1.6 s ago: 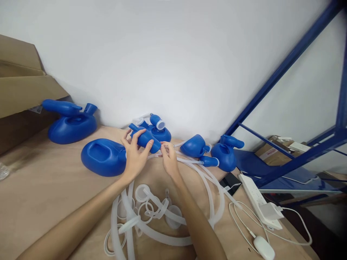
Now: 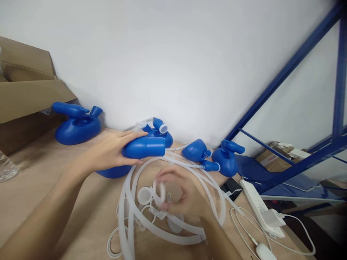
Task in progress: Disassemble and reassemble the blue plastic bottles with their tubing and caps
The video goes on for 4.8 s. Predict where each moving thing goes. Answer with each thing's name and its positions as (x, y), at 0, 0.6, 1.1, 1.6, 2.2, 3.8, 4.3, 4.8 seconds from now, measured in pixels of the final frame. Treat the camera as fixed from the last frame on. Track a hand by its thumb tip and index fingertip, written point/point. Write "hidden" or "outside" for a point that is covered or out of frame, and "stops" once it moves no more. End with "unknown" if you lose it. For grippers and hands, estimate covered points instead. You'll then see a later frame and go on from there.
blue plastic bottle body: (113, 170) (113, 170) (113, 170) (113, 170) (110, 164) stops
blue cylindrical funnel attachment: (144, 148) (151, 155) (161, 160) (154, 158) (121, 129) (113, 139) stops
white plastic ring: (159, 191) (174, 168) (180, 157) (172, 157) (134, 158) (139, 155) (140, 156) hidden
translucent corrugated tube with connector: (165, 236) (165, 236) (165, 236) (165, 236) (165, 236) (164, 241) (158, 246) (146, 236)
left hand: (143, 160)/(146, 133) (150, 168)/(155, 140) (161, 170)/(164, 145) (150, 164)/(159, 146) (129, 132)/(117, 128) (110, 141)/(110, 142) (110, 139)/(113, 138) (112, 137)/(118, 132)
right hand: (156, 206)/(154, 182) (173, 152)/(171, 163) (190, 152)/(174, 142) (163, 158)/(166, 140) (123, 164)/(128, 146) (166, 164)/(168, 152) (138, 163)/(142, 148) (131, 159)/(137, 141)

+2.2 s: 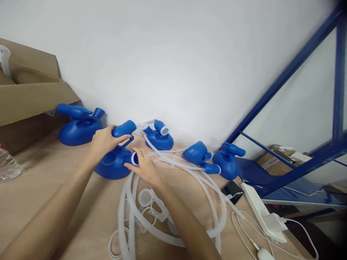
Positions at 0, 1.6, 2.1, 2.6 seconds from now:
blue cylindrical funnel attachment: (124, 130) (115, 140) stops
translucent corrugated tube with connector: (165, 238) (164, 243) (159, 247) (148, 236)
left hand: (132, 133)/(120, 129) (113, 142)/(112, 143) (112, 140)/(115, 139) (114, 138)/(120, 134)
right hand: (125, 164)/(130, 147) (167, 166)/(169, 154) (140, 164)/(144, 149) (132, 160)/(139, 142)

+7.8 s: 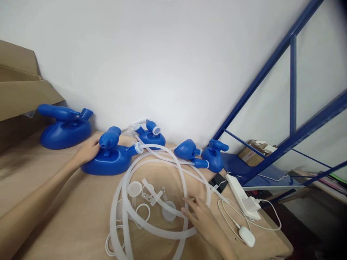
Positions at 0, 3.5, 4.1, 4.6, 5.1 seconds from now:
translucent corrugated tube with connector: (163, 233) (214, 140) (207, 140) (208, 139) (205, 144)
left hand: (103, 141)/(106, 143) (112, 121)/(112, 119) (114, 132)/(109, 126) (116, 137)/(106, 130) (114, 137)/(109, 134)
right hand: (183, 207)/(181, 199) (186, 129)/(168, 138) (162, 136)/(150, 141) (153, 144)/(146, 149) (165, 143)/(155, 147)

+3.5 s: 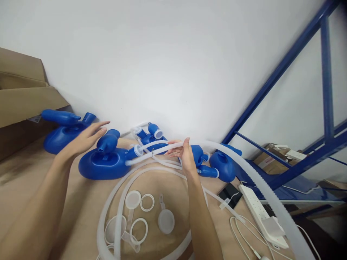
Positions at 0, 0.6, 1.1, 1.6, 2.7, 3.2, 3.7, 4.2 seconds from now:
blue cylindrical funnel attachment: (108, 141) (111, 143) (109, 146) (110, 148) stops
translucent corrugated tube with connector: (222, 148) (214, 147) (215, 147) (212, 153) (213, 156) (205, 163) (203, 154) (209, 157)
left hand: (108, 126)/(109, 123) (110, 137)/(107, 130) (113, 142)/(104, 134) (111, 142)/(107, 139) (109, 142)/(105, 139) (110, 143)/(106, 141) stops
right hand: (188, 134)/(169, 144) (162, 141)/(150, 147) (151, 150)/(144, 156) (164, 150)/(153, 154) (135, 146)/(133, 149) (127, 149)/(130, 148) (128, 170)/(124, 173) (122, 156)/(127, 152)

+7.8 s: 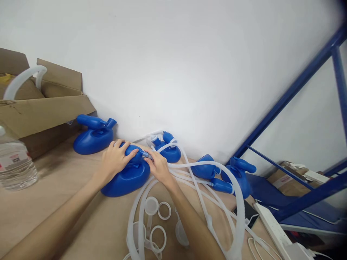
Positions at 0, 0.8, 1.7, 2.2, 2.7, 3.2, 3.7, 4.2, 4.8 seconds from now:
blue plastic bottle body: (126, 180) (126, 180) (126, 180) (126, 180) (126, 180) (126, 180) (126, 180) (129, 177) (138, 183)
blue cylindrical funnel attachment: (133, 153) (134, 153) (134, 154) (131, 153) (125, 147) (129, 149) (126, 146) (135, 148) (140, 151)
translucent corrugated tube with connector: (223, 168) (226, 171) (228, 166) (239, 171) (246, 176) (241, 174) (242, 181) (259, 188) (262, 191)
translucent cap with strap: (151, 205) (151, 205) (151, 205) (151, 205) (151, 205) (151, 205) (151, 203) (186, 174) (180, 177)
left hand: (132, 152)/(134, 151) (133, 153)/(133, 149) (136, 150)/(131, 146) (137, 149)/(131, 145) (130, 141)/(118, 131) (136, 160)/(130, 139) (129, 156)/(128, 137) (135, 161)/(137, 138) (142, 163)/(142, 144)
right hand: (144, 158)/(142, 150) (142, 158)/(143, 153) (147, 157)/(144, 155) (158, 159)/(152, 155) (163, 224)/(161, 200) (154, 214)/(150, 197) (149, 218)/(148, 201) (186, 170)/(175, 174) (181, 175)/(173, 174)

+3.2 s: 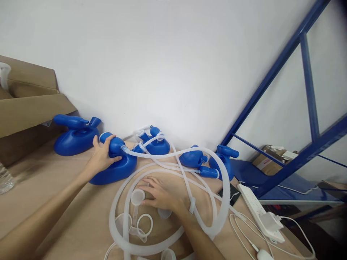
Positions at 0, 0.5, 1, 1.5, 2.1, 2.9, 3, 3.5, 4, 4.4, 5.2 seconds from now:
blue plastic bottle body: (115, 169) (115, 169) (107, 170) (120, 176) (118, 175) (119, 175) (119, 176) (108, 156) (110, 157) (118, 157) (123, 172)
blue cylindrical funnel attachment: (113, 145) (109, 143) (116, 143) (123, 146) (122, 146) (122, 147) (126, 147) (135, 151) (144, 164) (148, 168) (149, 157)
translucent corrugated tube with connector: (216, 157) (214, 163) (224, 167) (231, 170) (230, 168) (231, 162) (233, 169) (226, 183) (228, 188) (230, 184) (235, 186)
translucent cap with strap: (138, 196) (138, 194) (170, 164) (164, 167) (161, 178) (163, 186) (169, 187) (135, 132) (134, 148) (146, 149) (144, 141)
left hand: (122, 155)/(113, 135) (112, 152)/(111, 134) (115, 156)/(118, 134) (125, 158)/(126, 139) (123, 157)/(124, 138) (129, 159)/(125, 138) (129, 159)/(128, 139) (121, 160)/(139, 150) (134, 165)/(152, 166) (135, 167)/(153, 164) (140, 170)/(139, 170)
right hand: (141, 203)/(138, 189) (137, 208)/(136, 193) (170, 160)/(161, 165) (166, 165)/(158, 166) (155, 184)/(157, 175) (157, 197)/(152, 187) (163, 200)/(156, 186) (140, 126)/(145, 121) (130, 139)/(128, 145) (138, 163)/(140, 140) (135, 144)/(140, 139)

